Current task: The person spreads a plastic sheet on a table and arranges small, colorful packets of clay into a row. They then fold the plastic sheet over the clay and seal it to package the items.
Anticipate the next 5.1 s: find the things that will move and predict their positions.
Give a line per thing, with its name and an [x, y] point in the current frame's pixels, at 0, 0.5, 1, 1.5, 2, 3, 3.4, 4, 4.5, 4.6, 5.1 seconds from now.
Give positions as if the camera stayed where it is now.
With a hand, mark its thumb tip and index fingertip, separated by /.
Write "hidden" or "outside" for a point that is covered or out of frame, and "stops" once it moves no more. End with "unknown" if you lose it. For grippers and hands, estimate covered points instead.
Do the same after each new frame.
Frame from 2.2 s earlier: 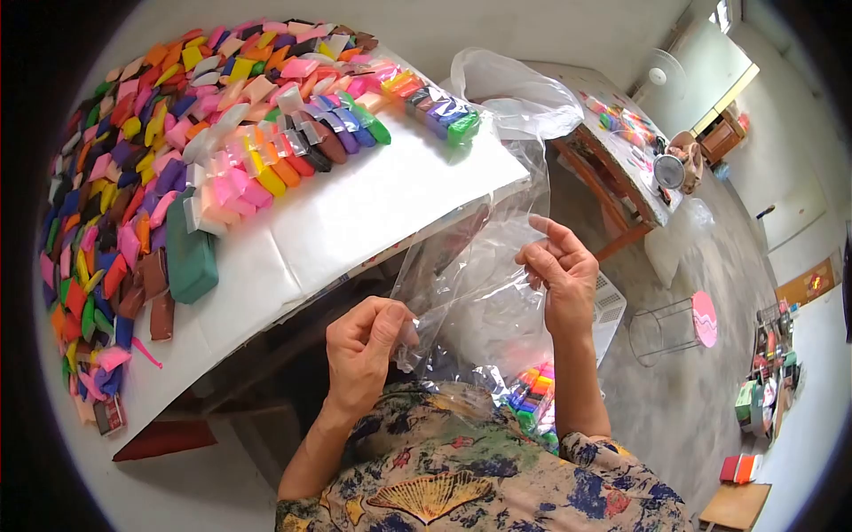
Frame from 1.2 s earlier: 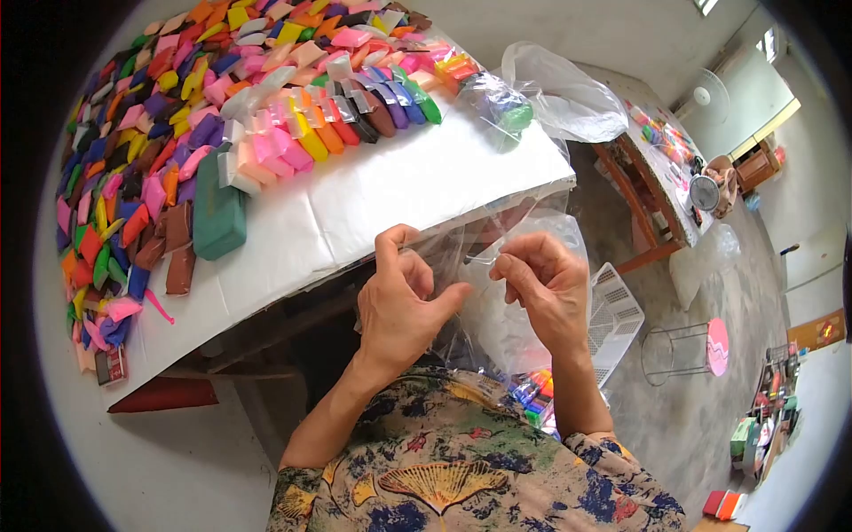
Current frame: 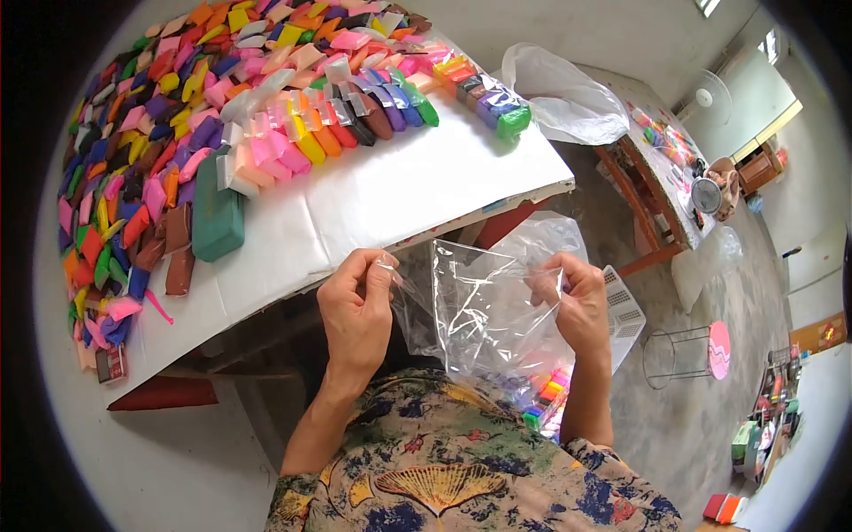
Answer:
clear plastic bag: [477, 303] [481, 289] [490, 287] [502, 280] [495, 279] [519, 304] [440, 249] [405, 251] [395, 261] [393, 263] [400, 261]
left hand: [387, 260]/[392, 261] [425, 241]/[415, 248] [445, 241]/[440, 262] [447, 260]/[447, 253] [419, 224]/[438, 233] [519, 391]/[539, 366] [359, 288]/[390, 262] [317, 256]/[343, 268] [315, 256]/[330, 265] [311, 257]/[326, 264] [360, 259]/[359, 277]
right hand: [532, 273]/[538, 288] [510, 299]/[520, 310] [544, 268]/[508, 226] [554, 273]/[559, 259] [557, 272]/[607, 214] [568, 226]/[600, 194] [549, 227]/[573, 204] [490, 226]/[493, 223] [473, 293]/[454, 230] [483, 320]/[463, 244] [423, 253]/[458, 195]

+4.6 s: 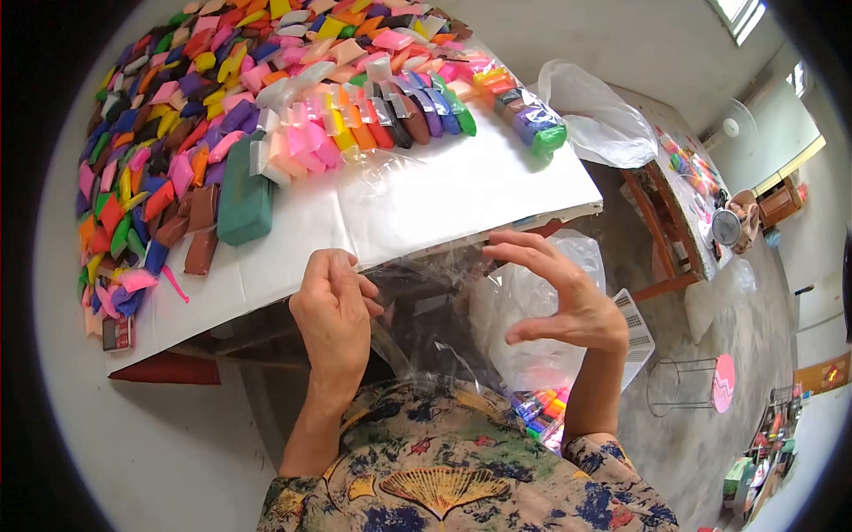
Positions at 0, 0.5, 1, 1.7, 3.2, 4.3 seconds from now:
clear plastic bag: [423, 269] [432, 268] [431, 268] [436, 277] [454, 230] [397, 227]
left hand: [342, 253]/[355, 262] [392, 261]/[387, 279] [409, 266]/[403, 288] [378, 264]/[365, 281] [516, 281]/[536, 257] [383, 232]/[342, 204]
right hand: [506, 334]/[495, 257] [455, 262]/[498, 210] [451, 262]/[462, 238] [526, 239]/[520, 241] [540, 199]/[539, 203] [453, 196]/[479, 172]

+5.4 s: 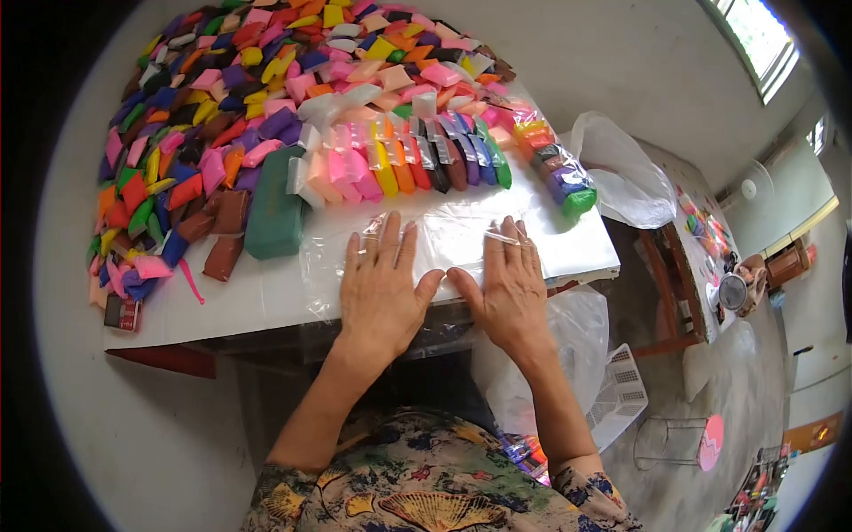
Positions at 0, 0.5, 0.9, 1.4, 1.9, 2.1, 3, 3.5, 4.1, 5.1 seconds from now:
clear plastic bag: [429, 266] [424, 267] [422, 270] [402, 271] [401, 264] [409, 267] [412, 272] [417, 271] [393, 269] [409, 268]
left hand: [433, 270]/[409, 226] [380, 263]/[348, 225] [381, 264]/[355, 226] [393, 276]/[370, 231] [378, 272]/[362, 225] [382, 270]/[372, 221] [386, 270]/[372, 223] [365, 276]/[338, 235] [441, 295]/[430, 239] [439, 304]/[431, 244]
right hand: [454, 270]/[494, 223] [462, 269]/[512, 222] [471, 270]/[509, 231] [392, 262]/[383, 225] [466, 219]/[462, 194] [481, 249]/[475, 222] [445, 289]/[439, 265] [457, 263]/[492, 226] [457, 263]/[472, 223] [457, 264]/[476, 225]

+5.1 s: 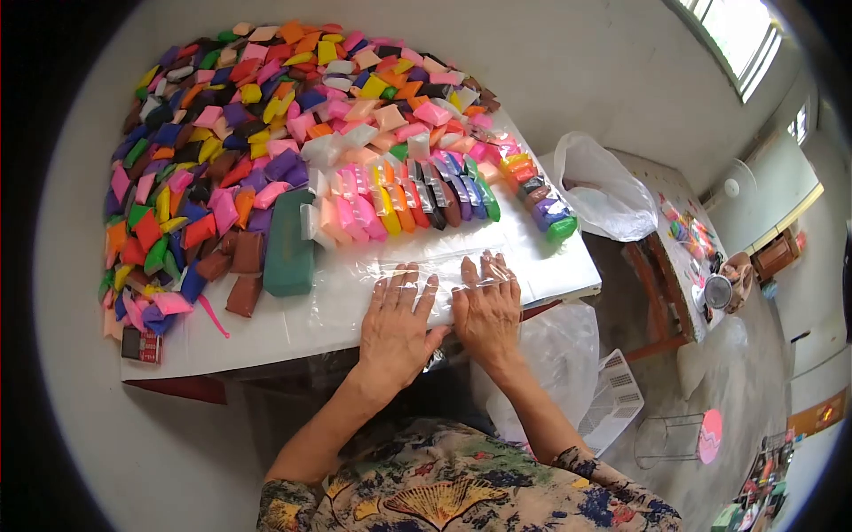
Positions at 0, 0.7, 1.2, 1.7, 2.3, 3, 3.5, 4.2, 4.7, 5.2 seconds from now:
clear plastic bag: [415, 299] [406, 297] [406, 296] [409, 294] [406, 293] [410, 295] [414, 296] [408, 289] [396, 287] [408, 280]
green and blue clay packets: [485, 205] [485, 205] [477, 196] [478, 196] [483, 195] [491, 285] [499, 255] [498, 256] [484, 250] [484, 250]
left hand: [443, 329]/[433, 278] [449, 329]/[453, 281] [474, 309]/[465, 282] [473, 308]/[472, 274] [469, 307]/[473, 268] [452, 302]/[477, 252] [459, 309]/[482, 268] [476, 297]/[482, 264] [474, 314]/[484, 276] [480, 316]/[484, 270]
right hand: [456, 294]/[471, 259] [495, 225]/[513, 217] [469, 194]/[493, 198] [465, 199]/[491, 188] [481, 202]/[491, 185] [489, 303]/[510, 278] [492, 270]/[519, 265] [489, 287]/[519, 263] [447, 201]/[470, 189] [456, 197]/[470, 186]

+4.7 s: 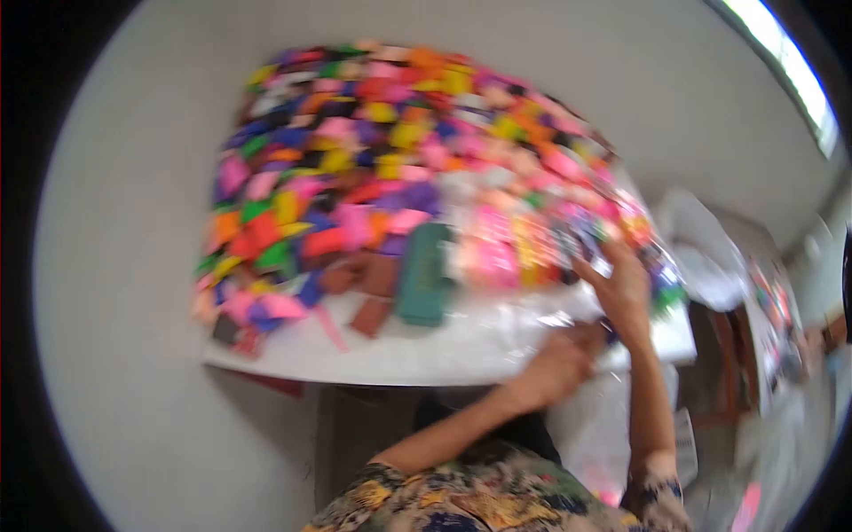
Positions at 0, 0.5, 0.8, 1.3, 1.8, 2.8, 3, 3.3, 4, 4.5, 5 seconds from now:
green and blue clay packets: [608, 330] [608, 330] [608, 330] [608, 330] [608, 330] [608, 330] [608, 330] [608, 330] [614, 312] [614, 314] hidden
purple and brown clay packets: [587, 263] [584, 257] [581, 263] [616, 339] [604, 348] [588, 314] [590, 314] [591, 316] [593, 318] [594, 319] [600, 311]
left hand: [585, 368]/[601, 334] [590, 370]/[601, 329] [587, 362]/[605, 323] [584, 354]/[600, 347] [570, 336]/[588, 307] [560, 350]/[569, 317] [569, 345]/[573, 310] [575, 345]/[571, 309] [582, 348]/[579, 317] [582, 340]/[577, 308] [582, 343]/[577, 318]
right hand: [580, 261]/[600, 251] [584, 255]/[598, 246] [581, 259]/[599, 252] [616, 358]/[635, 332] [597, 364]/[621, 345] [575, 333]/[604, 318] [576, 343]/[607, 324] [637, 324]/[652, 310] [617, 337]/[628, 318] [618, 342]/[628, 322] [580, 259]/[601, 260]

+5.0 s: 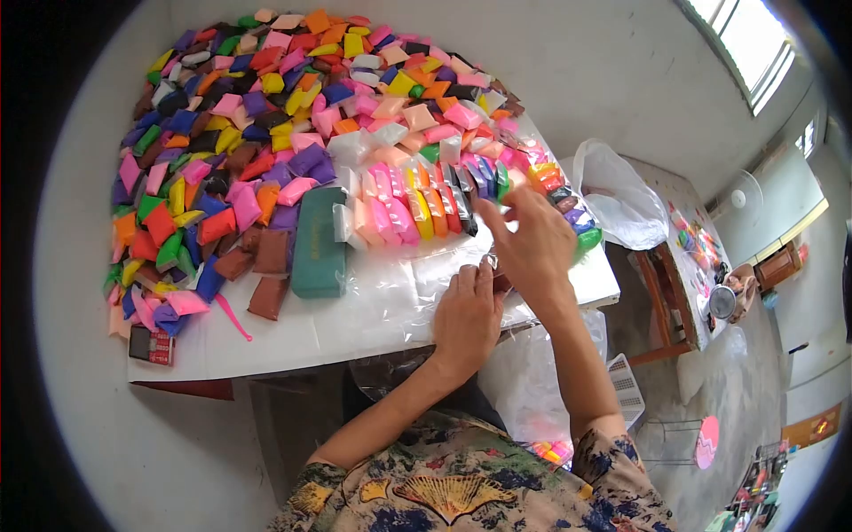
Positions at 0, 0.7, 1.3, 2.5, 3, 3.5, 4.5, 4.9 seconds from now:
red and black clay packets: [461, 219] [461, 213] [522, 292] [479, 264] stops
yellow and orange clay packets: [431, 223] [431, 223] [431, 223] [431, 223] [431, 223] [431, 223] [472, 204] [478, 297]
left hand: [497, 295]/[487, 270] [497, 298]/[483, 256] [485, 302]/[483, 271] [456, 302]/[463, 268] [457, 301]/[457, 267] [461, 305]/[462, 266] [461, 307]/[458, 267] [456, 299]/[444, 247]
right hand: [481, 205]/[507, 205] [455, 204]/[476, 212] [527, 303]/[532, 288] [481, 281]/[504, 276] [487, 291]/[496, 286] [487, 238]/[501, 240] [480, 211]/[497, 199] [480, 313]/[499, 291]

